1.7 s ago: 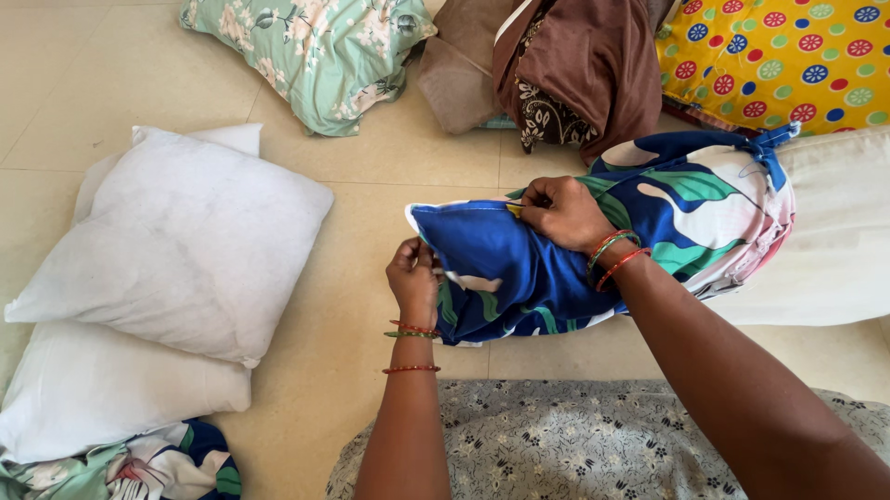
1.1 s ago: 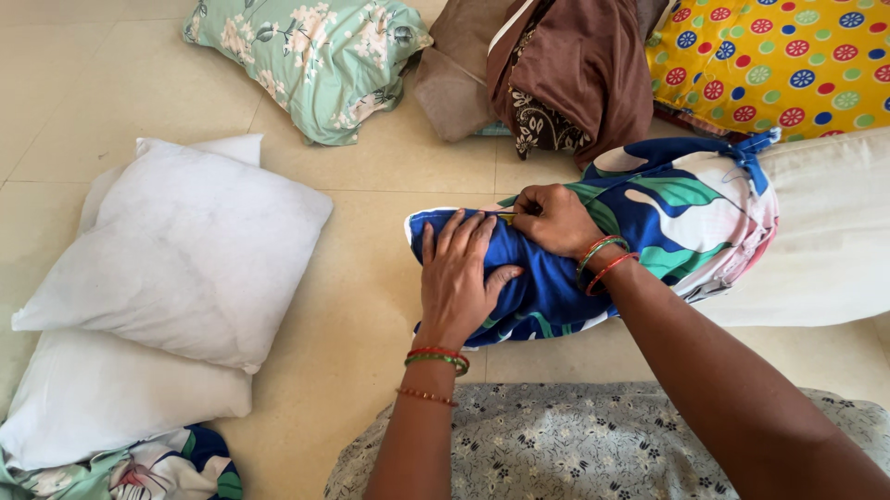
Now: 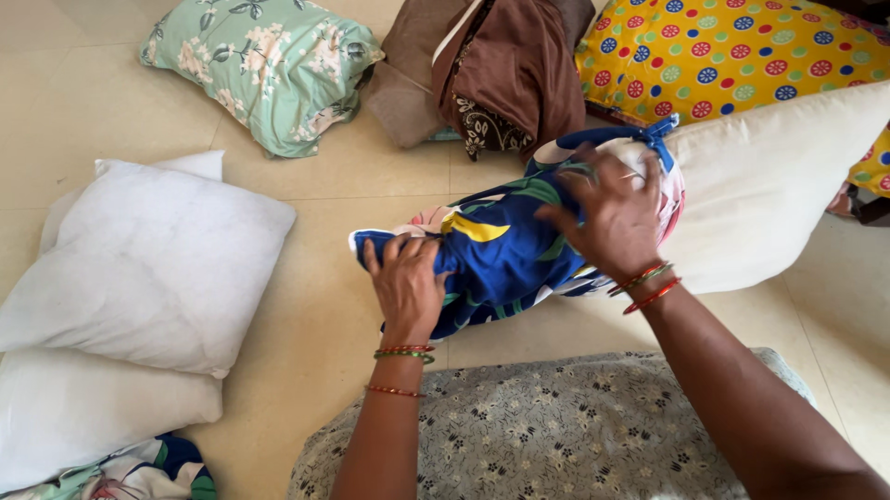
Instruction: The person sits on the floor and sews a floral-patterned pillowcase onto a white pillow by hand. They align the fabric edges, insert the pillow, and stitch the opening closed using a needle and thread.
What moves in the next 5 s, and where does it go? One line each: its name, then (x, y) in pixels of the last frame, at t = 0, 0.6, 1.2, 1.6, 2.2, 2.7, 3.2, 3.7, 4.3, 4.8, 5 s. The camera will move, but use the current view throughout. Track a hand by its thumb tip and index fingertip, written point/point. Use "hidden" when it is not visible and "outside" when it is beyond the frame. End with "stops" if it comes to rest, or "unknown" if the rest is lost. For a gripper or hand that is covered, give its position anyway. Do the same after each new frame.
blue floral pillowcase: (521, 233) (523, 252) (510, 245) (465, 241) (482, 252) (489, 268) (493, 271) (501, 274) (500, 258) (503, 258) (498, 249)
long cream-white pillow: (744, 194) (777, 208) (726, 168) (655, 167) (680, 149) (673, 151) (693, 162) (723, 179) (727, 196) (758, 196) (747, 187)
left hand: (448, 274)/(437, 240) (433, 282)/(415, 241) (380, 284)/(361, 254) (379, 279)/(353, 248) (409, 296)/(367, 256) (430, 307)/(381, 262) (402, 226)/(393, 236) (446, 269)/(415, 246) (478, 256)/(452, 218) (454, 244)/(436, 223) (456, 236)/(428, 213)
right hand: (544, 213)/(567, 166) (619, 190)/(646, 182) (647, 156)/(660, 158) (570, 214)/(580, 218) (587, 186)/(597, 160) (475, 236)/(474, 184) (492, 210)/(503, 202) (500, 222)/(511, 218) (541, 206)/(577, 167) (640, 151)/(663, 155) (619, 163)/(639, 145)

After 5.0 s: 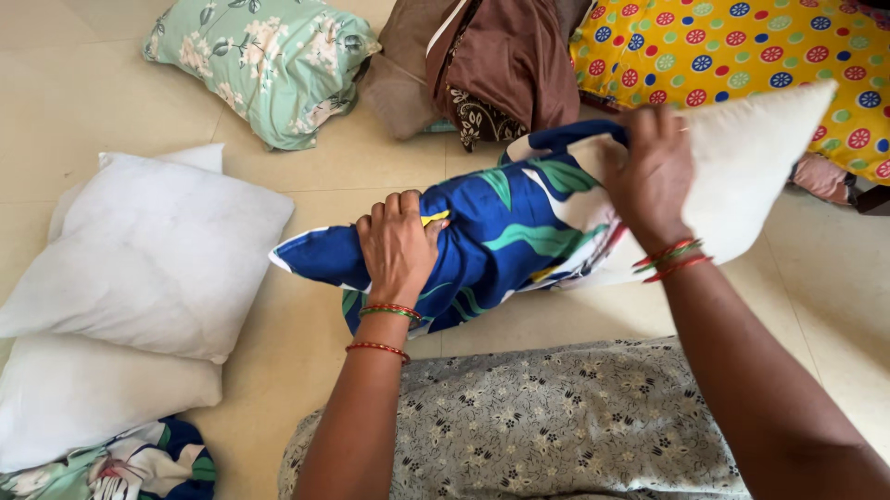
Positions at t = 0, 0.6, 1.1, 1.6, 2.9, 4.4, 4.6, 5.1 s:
blue floral pillowcase: (487, 233) (485, 222) (481, 227) (430, 195) (428, 194) (437, 236) (435, 232) (423, 220)
long cream-white pillow: (730, 167) (694, 141) (692, 141) (597, 164) (597, 171) (670, 206) stops
left hand: (445, 221)/(417, 199) (465, 250)/(445, 206) (439, 220)/(435, 193) (444, 278)/(432, 241) (435, 283)/(432, 250) (411, 228)/(398, 184) (397, 225)/(400, 185) (492, 235)/(478, 228)
right hand: (606, 146)/(625, 128) (595, 186)/(615, 131) (621, 186)/(626, 165) (527, 233)/(525, 196) (517, 269)/(505, 226) (531, 195)/(513, 175) (530, 188)/(510, 165) (531, 205)/(516, 165)

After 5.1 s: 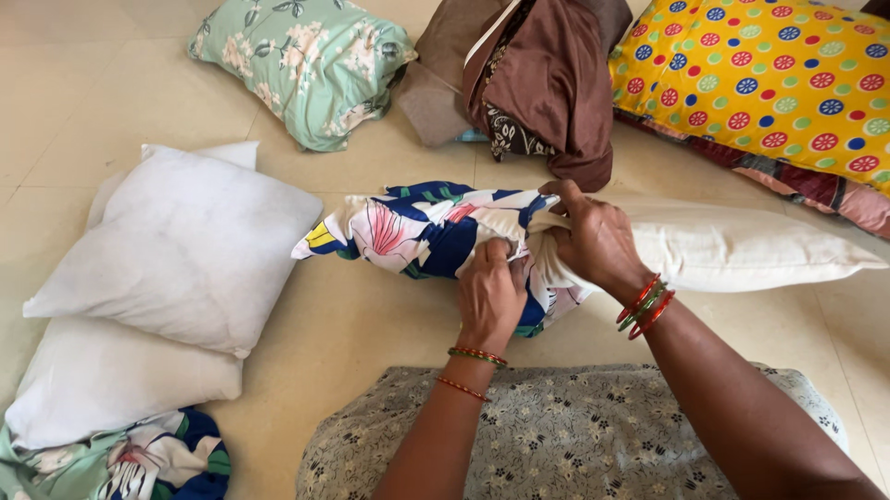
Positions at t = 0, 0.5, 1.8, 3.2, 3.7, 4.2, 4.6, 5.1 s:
blue floral pillowcase: (452, 239) (450, 270) (435, 290) (525, 300) (515, 320) (511, 317) (523, 309) (537, 315)
long cream-white pillow: (709, 247) (767, 255) (750, 284) (816, 219) (783, 264) (769, 269) (777, 261) (779, 280)
left hand: (521, 257)/(506, 249) (548, 209)/(543, 211) (565, 230)/(559, 235) (523, 282)/(474, 237) (438, 263)/(428, 257) (451, 274)/(441, 277) (469, 262)/(458, 262) (496, 282)/(491, 287)
right hand: (562, 230)/(550, 189) (571, 210)/(570, 181) (566, 261)/(564, 246) (647, 199)/(666, 190) (481, 279)/(464, 253) (482, 271)/(483, 258) (515, 270)/(517, 257) (520, 253)/(527, 242)

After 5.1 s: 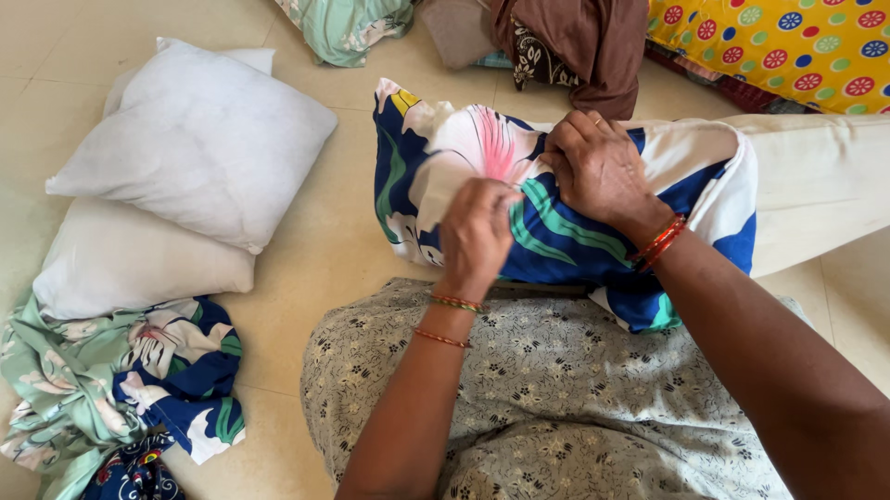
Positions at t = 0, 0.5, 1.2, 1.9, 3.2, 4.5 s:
blue floral pillowcase: (556, 219) (563, 224) (559, 225) (564, 219) (560, 261) (597, 209)
long cream-white pillow: (807, 181) (812, 181) (813, 171) (812, 172) (806, 205) (860, 232)
left hand: (519, 183)/(514, 188) (552, 204)/(537, 207) (501, 216)/(494, 219) (515, 200)/(485, 183) (513, 226)/(507, 228) (507, 205)/(492, 196)
right hand: (545, 159)/(553, 147) (531, 158)/(537, 134) (546, 151)/(564, 149) (526, 173)/(531, 165) (513, 207)/(533, 162) (586, 153)/(603, 143)

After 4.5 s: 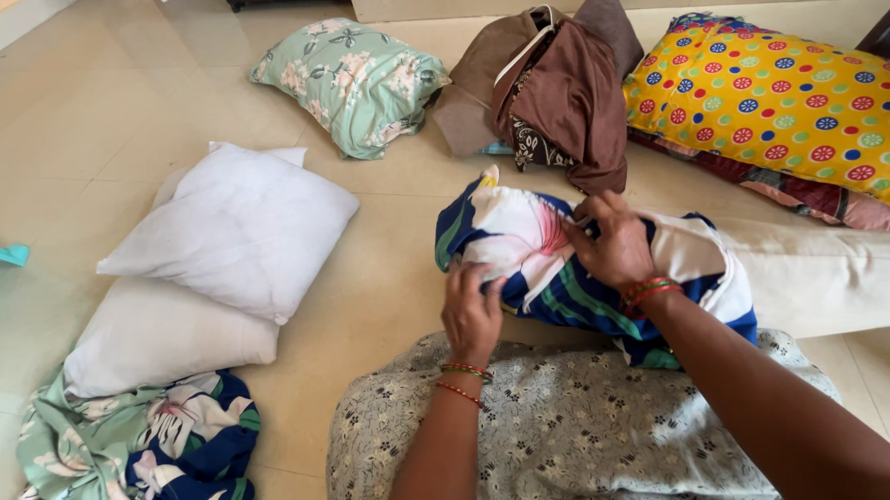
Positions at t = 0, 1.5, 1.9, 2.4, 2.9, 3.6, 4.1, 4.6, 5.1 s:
blue floral pillowcase: (581, 271) (568, 278) (582, 286) (581, 278) (539, 277) (552, 288) (547, 281) (547, 268) (551, 264)
long cream-white pillow: (807, 278) (759, 271) (750, 311) (780, 271) (758, 208) (783, 240) (778, 230) (793, 194) (771, 190)
left hand: (502, 272)/(488, 265) (488, 249)/(483, 252) (540, 288)/(534, 290) (524, 256)/(514, 261) (482, 235)/(452, 195) (503, 251)/(469, 211) (487, 233)/(456, 214) (479, 227)/(449, 213) (472, 220)/(443, 208)
right hand: (566, 224)/(580, 215) (543, 251)/(549, 245) (567, 259)/(579, 257) (595, 262)/(554, 225) (532, 236)/(522, 205) (574, 243)/(596, 221) (598, 238)/(623, 233) (630, 204)/(663, 188) (589, 221)/(606, 219)

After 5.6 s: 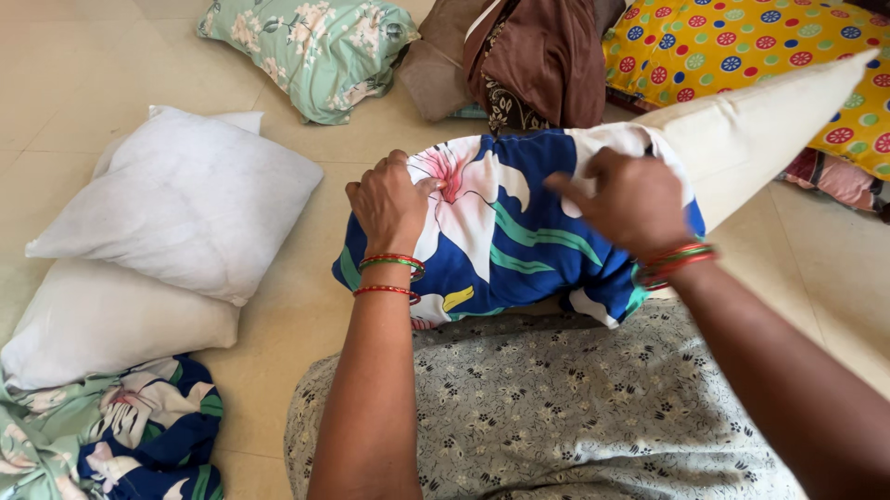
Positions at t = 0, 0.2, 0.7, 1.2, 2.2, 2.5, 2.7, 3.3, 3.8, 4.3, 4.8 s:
blue floral pillowcase: (517, 225) (526, 223) (533, 228) (539, 230) (547, 226) (550, 226) (548, 231) (541, 242) (544, 221) (534, 212) (525, 207)
long cream-white pillow: (744, 139) (747, 134) (755, 126) (763, 133) (790, 188) (794, 207) (791, 237) (768, 267) (766, 246) (750, 152) (711, 163)
left hand: (436, 182)/(405, 172) (438, 183)/(405, 170) (447, 191)/(415, 177) (452, 194)/(419, 181) (364, 171)/(345, 170) (462, 204)/(433, 195) (456, 202)/(438, 210) (474, 211)/(464, 207) (459, 213)/(429, 193) (439, 188)/(393, 160) (451, 192)/(446, 175)
right hand: (565, 185)/(598, 179) (542, 179)/(564, 182) (605, 160)/(627, 159) (577, 132)/(589, 128) (527, 180)/(536, 150) (523, 179)/(541, 155) (529, 181)/(546, 164) (504, 215)/(525, 195) (528, 183)/(541, 173) (493, 150)/(502, 128) (475, 181)/(473, 167)

